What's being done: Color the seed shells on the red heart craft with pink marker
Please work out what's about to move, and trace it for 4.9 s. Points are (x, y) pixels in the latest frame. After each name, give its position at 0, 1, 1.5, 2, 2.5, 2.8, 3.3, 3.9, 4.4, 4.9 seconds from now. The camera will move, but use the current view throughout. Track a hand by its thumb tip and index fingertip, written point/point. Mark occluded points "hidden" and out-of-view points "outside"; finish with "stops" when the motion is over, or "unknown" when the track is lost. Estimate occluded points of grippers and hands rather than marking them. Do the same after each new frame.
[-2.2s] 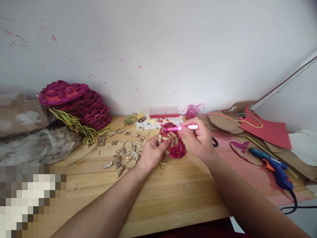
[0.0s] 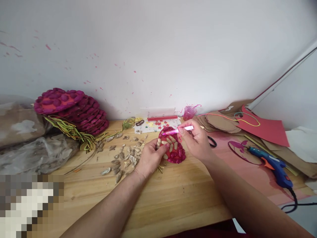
pink and white marker: (178, 130) (179, 130) (174, 136) (176, 134) (180, 131) (179, 131) (179, 133) (179, 132) (178, 132) (181, 130)
right hand: (180, 128)/(180, 129) (181, 128)/(181, 129) (175, 135)/(175, 136) (178, 133)/(177, 134) (180, 131)/(180, 131) (179, 131)/(179, 131) (178, 131)/(179, 132) (179, 131)/(179, 131) (179, 131)/(179, 131) (182, 128)/(182, 130)

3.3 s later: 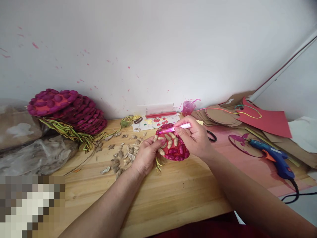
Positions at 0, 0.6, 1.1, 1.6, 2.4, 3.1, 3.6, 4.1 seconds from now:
pink and white marker: (176, 128) (176, 128) (175, 128) (179, 126) (180, 128) stops
right hand: (176, 127)/(176, 127) (176, 127)/(177, 127) (176, 127)/(177, 127) (179, 124)/(179, 125) (181, 126)/(182, 126) (181, 129)/(181, 129) (183, 127)/(184, 126) (182, 127)/(182, 126)

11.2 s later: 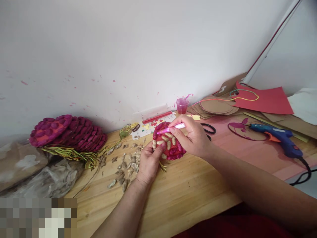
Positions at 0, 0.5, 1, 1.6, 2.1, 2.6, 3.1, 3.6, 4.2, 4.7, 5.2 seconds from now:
red craft with seed shells: (168, 141) (169, 142) (166, 139) (165, 138) (165, 137) (164, 137) (165, 137) (166, 137) (166, 137) (164, 135) (164, 135)
pink and white marker: (171, 129) (172, 128) (176, 126) (174, 129) (174, 129) (189, 106) (184, 97) (184, 99) (183, 100) (183, 98) (184, 96)
left hand: (166, 143)/(167, 143) (167, 143)/(167, 142) (163, 141)/(164, 138) (162, 140)/(163, 139) (163, 140)/(162, 138) (163, 140)/(162, 139) (163, 140)/(164, 138) (164, 140)/(165, 139) (163, 139)/(165, 138) (161, 137)/(162, 141) (161, 138)/(163, 136)
right hand: (172, 127)/(173, 129) (172, 126)/(173, 128) (175, 122)/(178, 124) (173, 125)/(176, 128) (174, 127)/(174, 128) (191, 100)/(191, 104) (183, 97)/(183, 97) (183, 99)/(184, 99) (180, 100)/(182, 101) (180, 100)/(182, 101) (181, 96)/(183, 98)

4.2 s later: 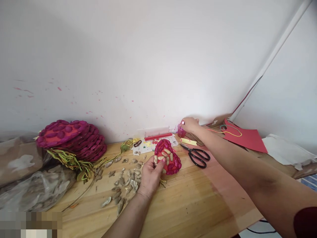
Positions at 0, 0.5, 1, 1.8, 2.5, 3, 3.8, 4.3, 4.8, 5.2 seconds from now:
pink and white marker: (182, 125) (182, 124) (183, 122) (182, 145) (178, 149) (179, 148) (178, 150) (179, 150) (177, 152) (177, 153)
left hand: (166, 158)/(165, 158) (165, 156)/(163, 161) (164, 157)/(164, 155) (165, 160)/(165, 160) (167, 161)/(166, 161) (167, 161)/(166, 163) (167, 162)/(166, 165) (167, 162)/(165, 164) (165, 161)/(162, 164) (163, 160)/(161, 165)
right hand: (180, 125)/(181, 126) (180, 125)/(181, 126) (182, 122)/(183, 123) (182, 144)/(183, 144) (177, 148)/(177, 148) (178, 148)/(178, 148) (177, 149)/(177, 150) (177, 150)/(177, 151) (176, 153)/(176, 154) (175, 153)/(176, 155)

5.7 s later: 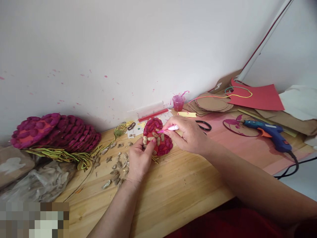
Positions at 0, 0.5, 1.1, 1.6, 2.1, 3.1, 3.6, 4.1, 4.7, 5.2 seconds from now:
pink and white marker: (168, 130) (167, 130) (167, 130) (167, 130) (167, 130) (168, 129) (169, 128) (170, 126) (172, 123) (172, 122)
right hand: (167, 131)/(166, 132) (166, 131)/(166, 133) (165, 132)/(165, 132) (165, 131)/(165, 133) (165, 130)/(165, 131) (166, 130)/(166, 131) (166, 128)/(167, 129) (167, 126)/(169, 127) (168, 123)/(170, 125) (169, 121)/(171, 123)

